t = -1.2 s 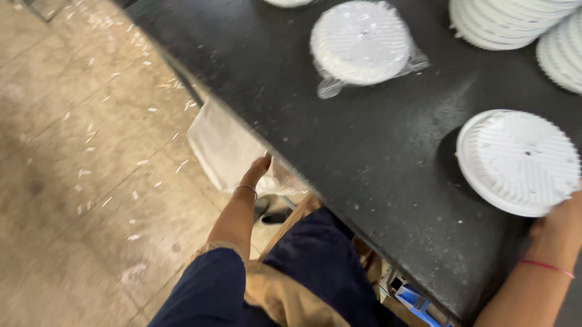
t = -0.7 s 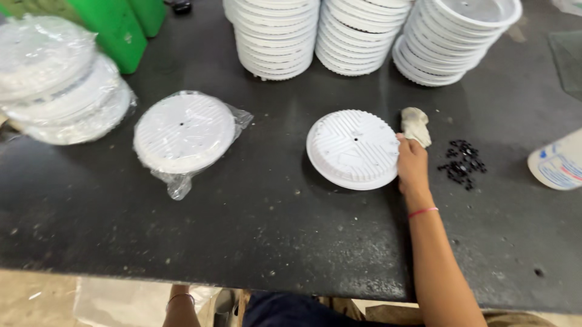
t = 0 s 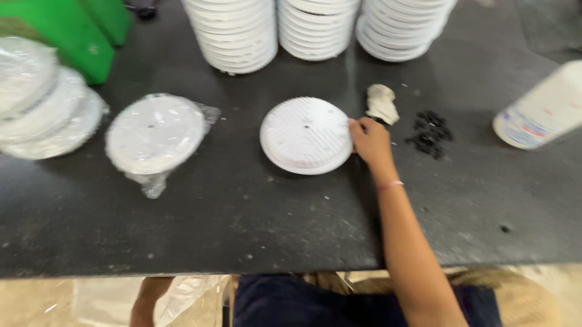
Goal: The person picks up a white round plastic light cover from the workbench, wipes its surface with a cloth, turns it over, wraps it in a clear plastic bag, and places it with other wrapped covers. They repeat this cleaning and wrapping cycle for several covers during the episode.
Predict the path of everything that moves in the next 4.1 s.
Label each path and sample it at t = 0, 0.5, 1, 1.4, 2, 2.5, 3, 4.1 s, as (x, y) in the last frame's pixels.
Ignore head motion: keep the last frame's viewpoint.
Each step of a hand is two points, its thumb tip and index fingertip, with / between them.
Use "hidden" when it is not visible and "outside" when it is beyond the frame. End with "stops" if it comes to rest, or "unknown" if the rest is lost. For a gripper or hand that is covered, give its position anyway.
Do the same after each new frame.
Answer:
white sack with orange print: (136, 300) (140, 286) (149, 280) (151, 299) (187, 320) (195, 309) (151, 321) outside
white round plastic light cover: (306, 134) (327, 120) (320, 127) stops
left hand: (187, 258)/(173, 244) (180, 282)/(177, 284) (192, 284)/(187, 281) (214, 302)/(211, 299) (249, 302)/(240, 293) (225, 257)/(221, 257) (164, 238)/(174, 236) (229, 270)/(200, 250)
right hand: (350, 120)/(354, 129) (366, 112)/(367, 122) (347, 139)/(346, 137) (198, 290)/(213, 243) (215, 299)/(213, 249) (222, 275)/(216, 260) (195, 299)/(206, 246) (252, 307)/(238, 306)

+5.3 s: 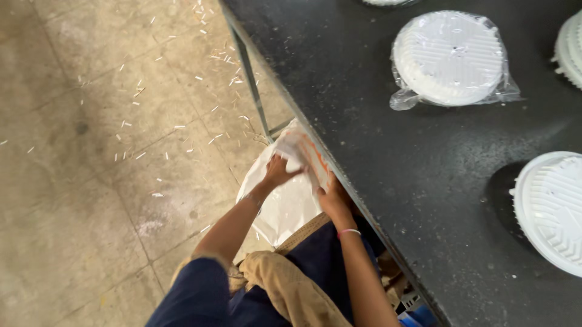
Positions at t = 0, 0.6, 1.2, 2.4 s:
white sack with orange print: (286, 186) (289, 142) (284, 137) hidden
white round plastic light cover: (557, 212) (557, 212) (557, 212) (531, 205)
left hand: (314, 170)/(296, 142) (305, 184)/(307, 185) (284, 170)/(287, 143) outside/(569, 153)
right hand: (315, 184)/(332, 165) (326, 197)/(327, 187) (328, 205)/(325, 196) outside

